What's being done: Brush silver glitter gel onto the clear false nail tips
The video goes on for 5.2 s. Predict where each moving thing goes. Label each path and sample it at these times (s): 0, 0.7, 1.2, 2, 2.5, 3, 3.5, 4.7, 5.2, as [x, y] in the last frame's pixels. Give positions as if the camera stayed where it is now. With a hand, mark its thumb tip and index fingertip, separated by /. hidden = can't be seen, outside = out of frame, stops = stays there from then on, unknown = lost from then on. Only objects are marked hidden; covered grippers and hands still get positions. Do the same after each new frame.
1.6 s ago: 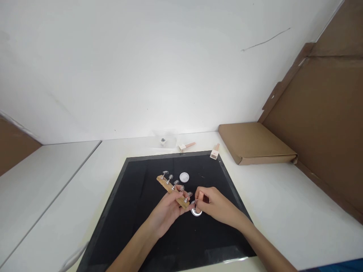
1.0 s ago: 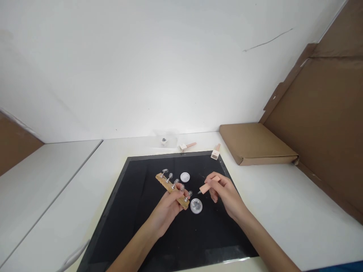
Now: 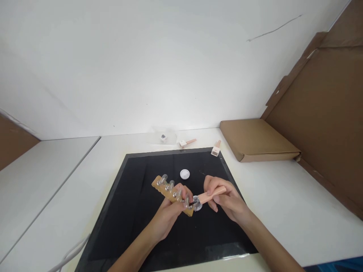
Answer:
wooden nail tip stand: [172, 196] [173, 198] [174, 195] [175, 196] [178, 197] stops
pink-handled gel brush: [210, 195] [207, 192] [207, 192] [207, 184] [207, 188] [210, 187] [211, 187] [206, 197] [210, 196]
left hand: [189, 204]/[183, 201] [192, 206]/[185, 204] [195, 197]/[187, 198] [194, 205]/[186, 203] [190, 204]/[187, 197] [190, 200]/[186, 202] [186, 198]/[185, 196] [188, 191]/[185, 199] [186, 191]/[183, 198]
right hand: [214, 197]/[209, 197] [207, 192]/[204, 193] [206, 184]/[204, 191] [209, 179]/[204, 183] [208, 181]/[204, 186] [211, 184]/[207, 188] [211, 186]/[208, 188] [203, 198]/[197, 198] [204, 194]/[201, 201]

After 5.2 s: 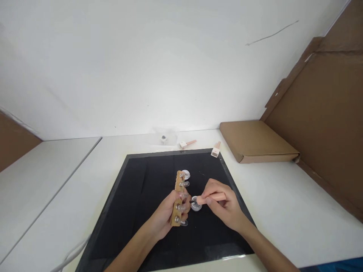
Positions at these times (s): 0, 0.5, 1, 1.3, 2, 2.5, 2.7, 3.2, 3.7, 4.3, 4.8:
pink-handled gel brush: [209, 198] [203, 205] [209, 195] [211, 195] [206, 200] [211, 198] [202, 209] [207, 208] [205, 208] [208, 205] [202, 211]
right hand: [204, 196]/[201, 203] [200, 204]/[196, 205] [205, 193]/[201, 198] [206, 192]/[202, 198] [203, 200]/[199, 202] [204, 195]/[202, 201] [200, 210]/[195, 210] [201, 209]/[196, 212] [200, 208]/[196, 212] [202, 207]/[198, 211] [198, 215]/[189, 212]

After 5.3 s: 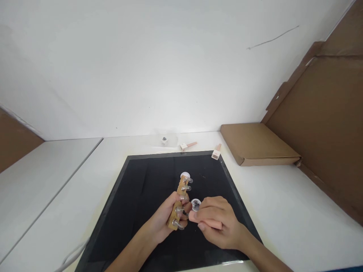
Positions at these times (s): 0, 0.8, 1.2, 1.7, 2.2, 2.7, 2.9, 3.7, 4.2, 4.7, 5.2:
pink-handled gel brush: [204, 220] [201, 219] [200, 218] [205, 212] [201, 209] [203, 210] [202, 212] [204, 208] [203, 205] [204, 207] [205, 209]
right hand: [199, 221]/[193, 221] [197, 221]/[191, 221] [197, 220]/[191, 220] [200, 209]/[194, 214] [198, 208]/[193, 212] [198, 207]/[195, 213] [198, 211]/[193, 214] [199, 207]/[196, 213] [199, 205]/[196, 206] [199, 205]/[196, 210] [200, 206]/[197, 214]

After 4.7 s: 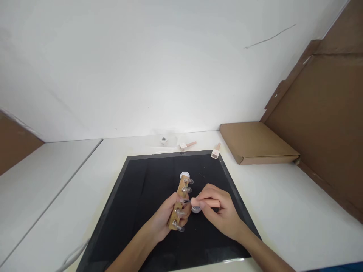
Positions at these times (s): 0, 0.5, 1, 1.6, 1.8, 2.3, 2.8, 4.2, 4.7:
pink-handled gel brush: [204, 202] [205, 205] [205, 199] [210, 197] [208, 200] [208, 200] [207, 201] [206, 206] [210, 197]
left hand: [186, 198]/[184, 204] [184, 198]/[184, 204] [186, 195]/[183, 207] [185, 191]/[181, 209] stops
right hand: [200, 201]/[197, 205] [200, 201]/[197, 209] [201, 199]/[197, 199] [207, 194]/[204, 199] [205, 199]/[200, 200] [204, 198]/[199, 201] [204, 200]/[198, 201] [203, 205]/[197, 205] [207, 194]/[202, 195]

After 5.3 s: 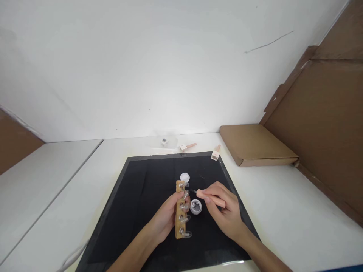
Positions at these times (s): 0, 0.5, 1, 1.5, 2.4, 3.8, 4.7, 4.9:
wooden nail tip stand: [181, 209] [179, 210] [179, 212] [179, 214] [178, 215] [179, 217] stops
pink-handled gel brush: [209, 198] [210, 199] [209, 200] [210, 200] [209, 203] [205, 204] [208, 202] [211, 201]
right hand: [207, 195]/[202, 197] [207, 197]/[202, 198] [207, 197]/[201, 198] [207, 197]/[202, 198] [205, 202]/[199, 201] [202, 205]/[195, 202] [205, 201]/[199, 203] [206, 198]/[202, 203]

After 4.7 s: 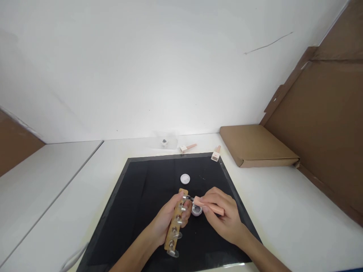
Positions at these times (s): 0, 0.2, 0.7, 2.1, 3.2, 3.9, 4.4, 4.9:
wooden nail tip stand: [177, 220] [176, 219] [173, 217] [178, 203] [189, 213] [186, 214] [183, 211] [183, 212]
pink-handled gel brush: [208, 205] [211, 204] [208, 198] [215, 175] [215, 188] stops
left hand: [184, 190]/[185, 208] [183, 190]/[184, 208] [179, 187]/[180, 204] [182, 176]/[185, 190] [194, 187]/[197, 201] [192, 184]/[195, 198] [195, 183]/[193, 185] [194, 184]/[192, 188]
right hand: [205, 203]/[198, 205] [206, 200]/[202, 205] [205, 199]/[200, 199] [214, 171]/[209, 173] [209, 189]/[209, 191] [206, 189]/[205, 191] [206, 189]/[204, 190] [207, 187]/[205, 188]

